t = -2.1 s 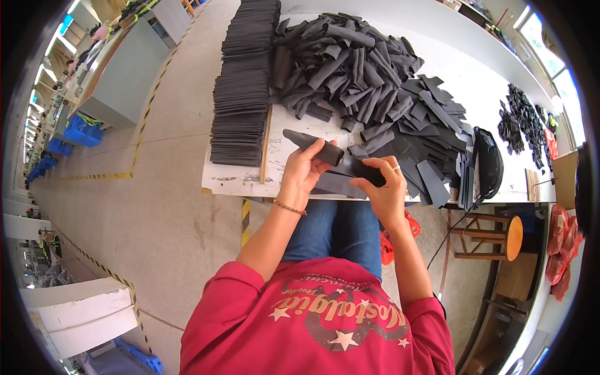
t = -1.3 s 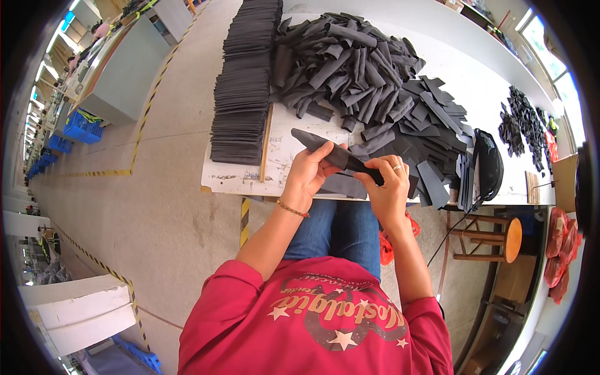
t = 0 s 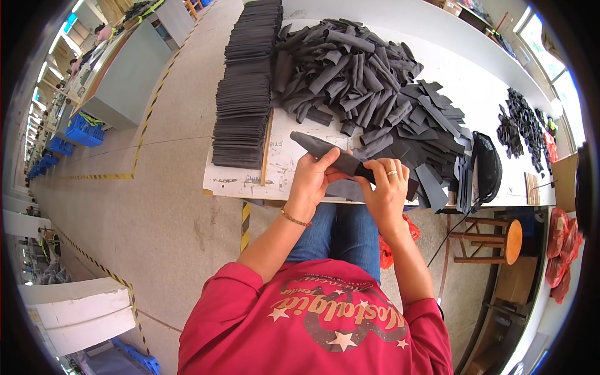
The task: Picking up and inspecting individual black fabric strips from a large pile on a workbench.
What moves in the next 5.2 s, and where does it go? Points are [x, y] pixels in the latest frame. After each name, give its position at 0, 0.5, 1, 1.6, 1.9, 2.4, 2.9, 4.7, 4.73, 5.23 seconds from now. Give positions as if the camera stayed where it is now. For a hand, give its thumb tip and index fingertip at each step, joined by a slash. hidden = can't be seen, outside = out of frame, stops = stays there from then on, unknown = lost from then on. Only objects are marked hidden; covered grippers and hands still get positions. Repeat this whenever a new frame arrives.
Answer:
dark grey fabric sleeve: [323, 151] [307, 140] [289, 144] [298, 149] [301, 151] [304, 156] stops
flat black insert strip: [367, 173] [342, 177] [330, 175] [332, 174] [340, 175] hidden hidden hidden hidden hidden
left hand: [336, 147]/[339, 148] [334, 151]/[347, 151] [320, 146]/[331, 146] [318, 147]/[334, 146] [309, 142]/[327, 140] [322, 153]/[341, 152] [323, 155]/[339, 159] [287, 139]/[293, 131] [285, 139]/[292, 132] [281, 140]/[287, 131]
right hand: [359, 177]/[369, 166] [341, 189]/[349, 178] [326, 179]/[330, 168] [328, 183]/[334, 168] [347, 191]/[350, 180] [340, 183]/[341, 177] [336, 181]/[336, 175] [334, 169]/[339, 158] [335, 170]/[341, 159] [338, 159]/[337, 158]

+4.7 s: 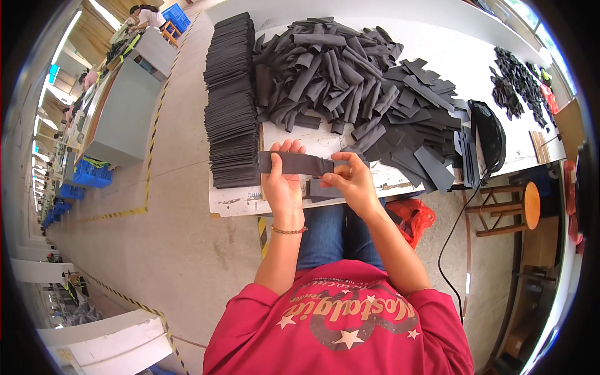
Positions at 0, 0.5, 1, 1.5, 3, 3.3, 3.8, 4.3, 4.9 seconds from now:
dark grey fabric sleeve: [296, 163] [295, 165] [313, 156] [325, 162] [341, 170] [341, 170] [341, 170] [341, 170] hidden
dark grey fabric sleeve: [367, 140] [367, 140] [367, 140] [367, 140] [323, 122] [307, 133] [315, 145] [321, 148] [299, 148]
flat black insert strip: hidden hidden hidden hidden [424, 159] [380, 155] [357, 165] [359, 159] [347, 170]
left hand: [273, 153]/[279, 143] [269, 155]/[273, 145] [291, 156]/[300, 156] [310, 158]/[315, 162] [320, 124]/[325, 129] [302, 132]/[313, 133] [319, 142]/[316, 135] [323, 145]/[320, 135] [335, 147]/[332, 131]
right hand: [329, 173]/[333, 159] [329, 161]/[329, 159] [341, 175]/[345, 169] [351, 166]/[347, 167] [433, 167]/[432, 156] [378, 166]/[388, 154] [366, 178]/[365, 162] [370, 167]/[366, 157] [347, 179]/[350, 152]

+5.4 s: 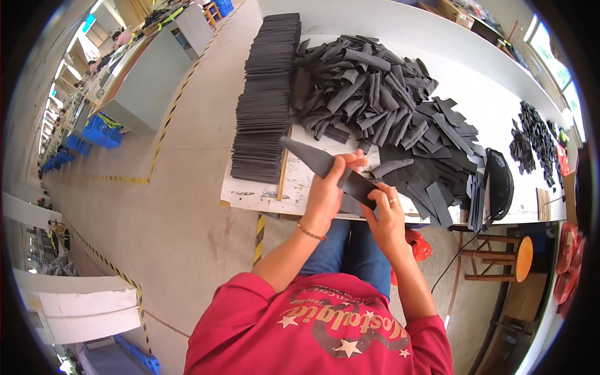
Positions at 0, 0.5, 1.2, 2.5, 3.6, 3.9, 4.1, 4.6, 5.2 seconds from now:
dark grey fabric sleeve: [317, 160] [325, 171] [329, 170] [346, 181] [362, 189] stops
dark grey fabric sleeve: [391, 167] [391, 167] [391, 167] [391, 167] [391, 167] [402, 154] [374, 144] [337, 151] [345, 162]
flat black insert strip: hidden hidden hidden hidden [436, 194] [432, 192] [439, 192] [368, 187] [377, 182]
left hand: [343, 158]/[356, 158] [339, 164]/[352, 163] [338, 162]/[352, 160] [323, 165]/[327, 162] [373, 162]/[368, 155] [391, 160]/[386, 154] [371, 143]/[372, 149] [337, 149]/[343, 150] [342, 157]/[351, 159]
right hand: [364, 203]/[371, 194] [362, 204]/[366, 196] [359, 198]/[362, 194] [368, 199]/[373, 189] [418, 199]/[425, 197] [428, 204]/[433, 203] [433, 202]/[435, 201] [373, 204]/[386, 191] [380, 191]/[384, 181]

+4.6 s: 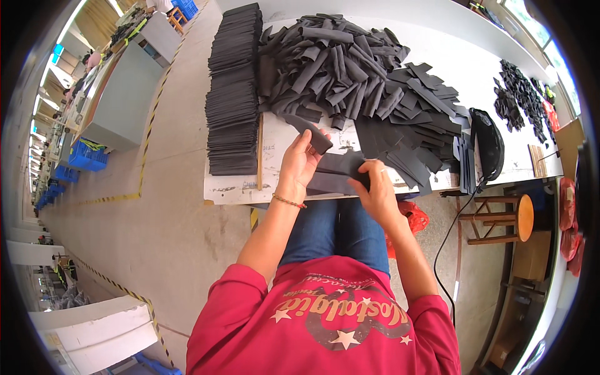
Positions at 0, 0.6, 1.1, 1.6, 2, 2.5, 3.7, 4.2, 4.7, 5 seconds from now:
dark grey fabric sleeve: [308, 132] [318, 142] [317, 141] [321, 144] [314, 141] [296, 141] [292, 153] [295, 156] stops
flat black insert strip: [345, 164] [352, 157] [358, 157] [370, 163] [371, 164] [338, 170] [331, 175] hidden hidden hidden
left hand: [308, 130]/[316, 130] [315, 138]/[325, 138] [319, 141]/[325, 139] [321, 143]/[327, 143] [323, 146]/[326, 140] [325, 140]/[333, 131] [316, 147]/[331, 141] [297, 141]/[314, 131] [306, 146]/[322, 139] [303, 142]/[317, 134]
right hand: [354, 181]/[365, 165] [358, 166]/[360, 155] [358, 166]/[361, 153] [360, 167]/[360, 153] [358, 166]/[359, 151] [334, 179]/[343, 156] [332, 180]/[335, 170] [345, 179]/[348, 175] [334, 180]/[333, 176] [332, 183]/[332, 176]

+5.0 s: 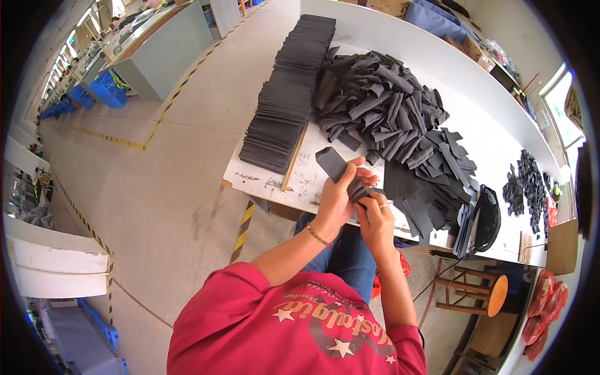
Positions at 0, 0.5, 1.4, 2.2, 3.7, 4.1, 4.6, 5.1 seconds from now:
dark grey fabric sleeve: [341, 173] [363, 193] [353, 213] [333, 170] [336, 179] [337, 177] [341, 179] [346, 183]
left hand: [351, 163]/[364, 161] [375, 208]/[378, 216] [360, 228]/[365, 236] [337, 158]/[349, 169] [326, 146]/[339, 145] [323, 145]/[335, 140] [323, 147]/[334, 139] [326, 149]/[337, 144]
right hand: [359, 208]/[363, 201] [374, 180]/[376, 179] [376, 198]/[375, 194] [355, 210]/[360, 207] [355, 213]/[359, 213] [357, 209]/[362, 208] [367, 189]/[363, 192] [361, 208]/[364, 206]

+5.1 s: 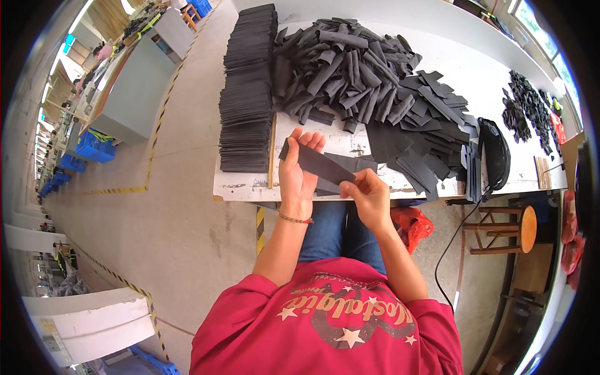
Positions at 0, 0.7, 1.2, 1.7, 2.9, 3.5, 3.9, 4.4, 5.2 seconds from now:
dark grey fabric sleeve: [319, 164] [345, 160] [348, 166] [348, 166] [348, 166] [348, 166] hidden hidden hidden
dark grey fabric sleeve: hidden hidden hidden [307, 104] [303, 125] [320, 137] [327, 141] [327, 138] [308, 138]
flat black insert strip: hidden hidden hidden hidden [373, 135] [368, 168] [371, 170] [369, 170] [355, 169]
left hand: [287, 138]/[298, 128] [310, 150]/[317, 149] [317, 134]/[317, 132] [330, 101]/[329, 100] [309, 135]/[315, 135] [327, 137]/[329, 136] [333, 140]/[332, 135] [334, 137]/[333, 133] [345, 145]/[346, 133]
right hand: [345, 184]/[348, 181] [373, 162]/[374, 164] [392, 168]/[397, 170] [411, 168]/[418, 157] [376, 150]/[377, 147] [372, 179]/[384, 172] [374, 185]/[380, 160] [371, 182]/[375, 169] [355, 182]/[362, 156]

